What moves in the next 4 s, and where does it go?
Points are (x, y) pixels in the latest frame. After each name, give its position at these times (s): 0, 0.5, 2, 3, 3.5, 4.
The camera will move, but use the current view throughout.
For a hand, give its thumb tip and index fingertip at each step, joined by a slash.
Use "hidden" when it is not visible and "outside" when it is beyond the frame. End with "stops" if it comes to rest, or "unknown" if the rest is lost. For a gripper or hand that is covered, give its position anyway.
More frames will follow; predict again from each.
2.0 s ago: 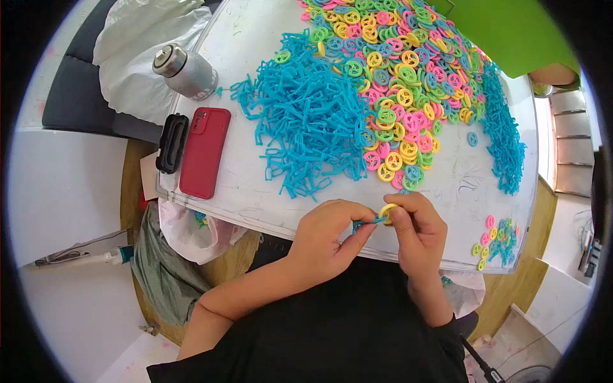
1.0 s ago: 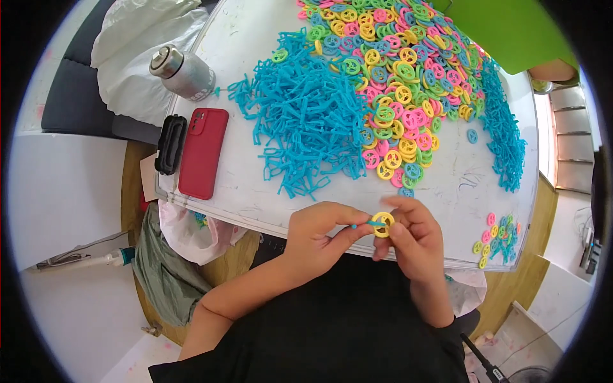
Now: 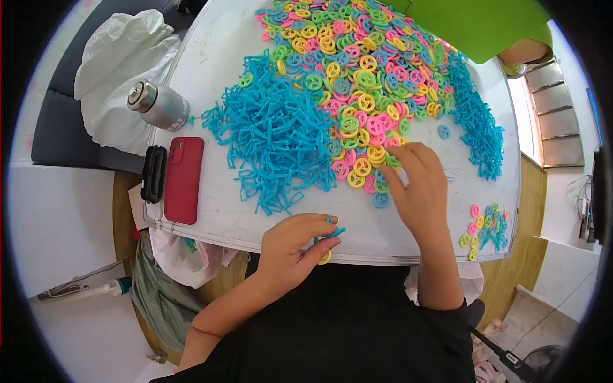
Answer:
blue plastic toy bike frame: (328, 237) (327, 232) (345, 209) (337, 225) (283, 240) hidden
yellow plastic wheel: (324, 257) (324, 254) (342, 241) (334, 250) (279, 264) hidden
yellow plastic wheel: hidden (389, 149) (362, 209) (358, 221) (292, 232) hidden
left hand: (332, 241)/(331, 229) (332, 238)/(330, 226) (343, 223)/(344, 207) (346, 237)/(334, 206) (281, 249)/(269, 228) (157, 234)/(149, 232)
right hand: (392, 165)/(396, 149) (395, 158)/(397, 148) (365, 203)/(364, 206) (363, 232)/(354, 204) (357, 231)/(349, 196) (342, 188)/(332, 180)

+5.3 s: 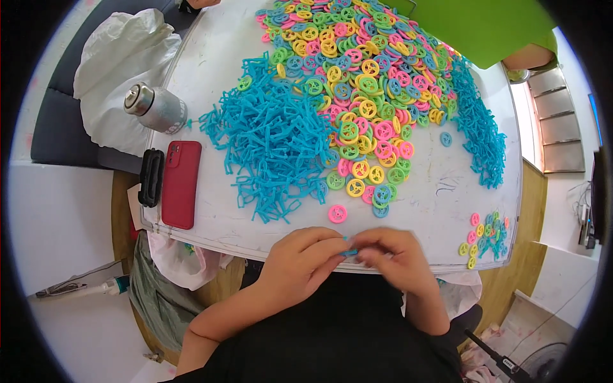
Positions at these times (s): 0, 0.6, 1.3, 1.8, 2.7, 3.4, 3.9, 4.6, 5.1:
blue plastic toy bike frame: (349, 250) (326, 236) (338, 235) (338, 236) (337, 231) (347, 232) (351, 238) (352, 249) (360, 242)
light blue plastic wheel: (382, 194) (401, 209) (359, 228) (351, 231) (343, 229) (364, 228) (365, 236) (363, 242) (367, 236)
left hand: (335, 258)/(345, 245) (326, 242)/(331, 229) (339, 242)/(345, 228) (340, 249)/(336, 230) (334, 244)/(327, 230) (351, 262)/(353, 237) (344, 257)/(352, 246) (342, 261)/(352, 243) (345, 253)/(358, 237)
right hand: (361, 254)/(358, 246) (398, 213)/(403, 205) (365, 222)/(364, 220) (357, 236)/(351, 212) (350, 233)/(340, 214) (374, 224)/(370, 214) (377, 225)/(375, 214) (376, 228)/(374, 224) (376, 225)/(374, 220)

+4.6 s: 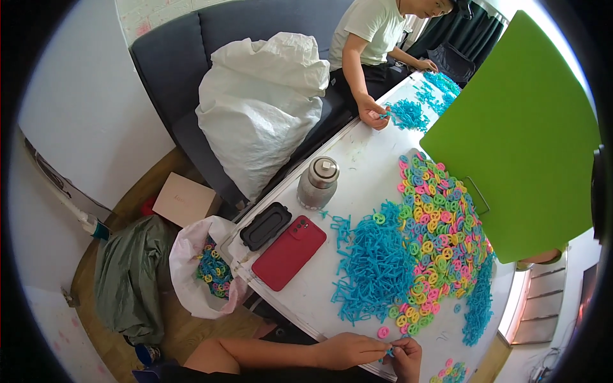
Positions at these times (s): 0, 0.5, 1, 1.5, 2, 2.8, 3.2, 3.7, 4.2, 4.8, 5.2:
blue plastic toy bike frame: (385, 354) (386, 352) (385, 350) (384, 350) (384, 350) (382, 344) (374, 343) (366, 340) (380, 333) (380, 342) (382, 339)
light blue plastic wheel: (391, 352) (392, 350) (390, 348) (389, 347) (389, 347) (389, 347) (375, 352) (364, 350) (380, 347) (376, 355) (380, 353)
left hand: (374, 360)/(386, 351) (372, 355)/(386, 348) (371, 353)/(380, 348) (373, 353)/(378, 350) (371, 355)/(380, 349) (375, 349)/(381, 340) (375, 339)/(383, 332) (370, 335)/(378, 330) (382, 329)/(386, 322) (382, 337)/(387, 333) (387, 336)/(390, 331)
right hand: (393, 347)/(392, 344) (394, 345)/(392, 342) (393, 344)/(392, 340) (392, 343)/(391, 341) (393, 342)/(391, 340) (418, 356)/(417, 346) unknown

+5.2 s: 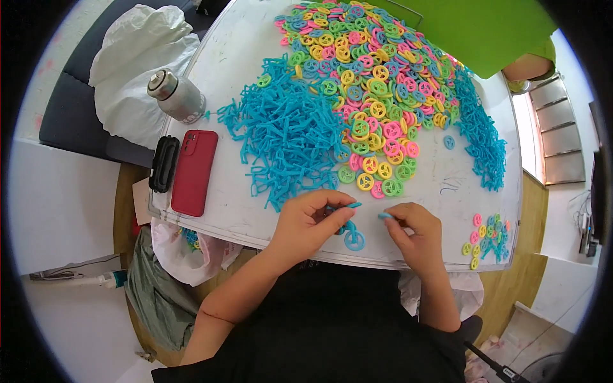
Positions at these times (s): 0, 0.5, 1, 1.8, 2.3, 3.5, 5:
blue plastic toy bike frame: (347, 220) (360, 232) (360, 236) (358, 236) (160, 242) hidden hidden
light blue plastic wheel: (354, 240) (372, 251) (365, 251) (354, 248) (166, 249) hidden hidden
light blue plastic wheel: (385, 216) (377, 217) (377, 221) (370, 226) (162, 233) hidden hidden
pink plastic wheel: (347, 207) (347, 207) (347, 207) (347, 207) (347, 207) (363, 237) (386, 225)
blue plastic toy bike frame: hidden hidden hidden hidden hidden (353, 212) (352, 242)
left hand: (350, 213)/(354, 204) (360, 225)/(362, 216) (359, 235)/(359, 226) (354, 240)/(349, 232) (157, 240)/(154, 240) (339, 213)/(337, 209) (353, 229)/(357, 221)
right hand: (389, 223)/(394, 214) (382, 212)/(380, 210) (379, 217)/(377, 199) (376, 240)/(368, 209) (356, 221)/(357, 200) (355, 242)/(357, 230) (387, 221)/(381, 221)

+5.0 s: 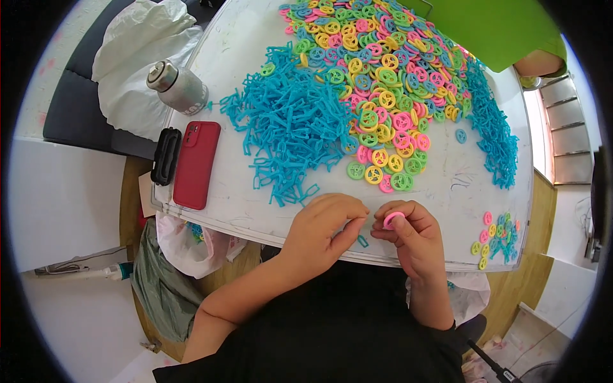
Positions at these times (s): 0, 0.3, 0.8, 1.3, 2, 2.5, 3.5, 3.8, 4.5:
pink plastic wheel: (394, 220) (422, 197) (401, 232) (391, 230) (388, 225) (381, 227) (378, 230) (383, 231) (345, 257)
blue plastic toy bike frame: (358, 237) (350, 252) (355, 248) (375, 240) (374, 233) (369, 231) (365, 237) (372, 235) (353, 235)
left hand: (360, 223)/(364, 216) (363, 226)/(368, 212) (349, 251)/(354, 239) (372, 237)/(373, 227) (370, 235)/(369, 223) (364, 229)/(364, 220) (364, 235)/(363, 227) (363, 235)/(361, 229) (360, 247)/(362, 222)
right hand: (395, 216)/(389, 216) (421, 199)/(418, 196) (399, 237)/(398, 231) (392, 231)/(391, 227) (386, 229)/(390, 202) (375, 235)/(376, 209) (372, 243)/(373, 214) (379, 251)/(378, 212) (373, 244)/(370, 226)

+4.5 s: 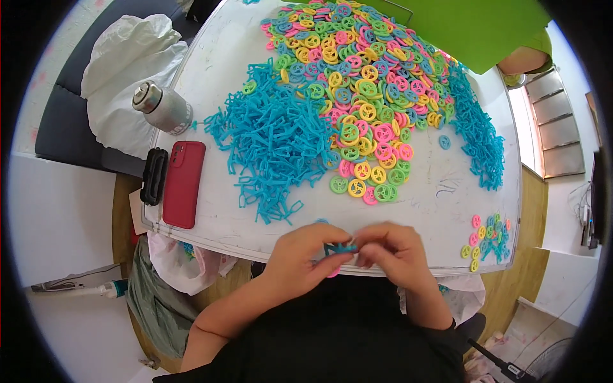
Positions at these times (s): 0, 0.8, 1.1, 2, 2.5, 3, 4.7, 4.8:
pink plastic wheel: (332, 271) (331, 257) (339, 256) (337, 264) (174, 258) hidden hidden hidden
blue plastic toy bike frame: (339, 249) (341, 230) (348, 229) (341, 242) (159, 235) hidden hidden hidden
pink plastic wheel: (370, 195) (372, 224) (361, 231) (352, 240) (161, 227) hidden hidden hidden
light blue plastic wheel: (321, 222) (321, 222) (321, 222) (321, 222) (321, 222) (326, 229) (359, 232) (359, 231)
left hand: (347, 261)/(346, 236) (340, 241)/(343, 224) (344, 242)/(348, 226) (347, 252)/(341, 228) (171, 246)/(155, 233) (173, 236)/(164, 230) (346, 237)/(348, 229) (346, 238)/(348, 228)
right hand: (359, 257)/(356, 239) (375, 230)/(373, 218) (366, 228)/(360, 221) (362, 248)/(353, 227) (360, 237)/(353, 213) (331, 237)/(332, 219) (362, 231)/(361, 226) (362, 230)/(361, 226)

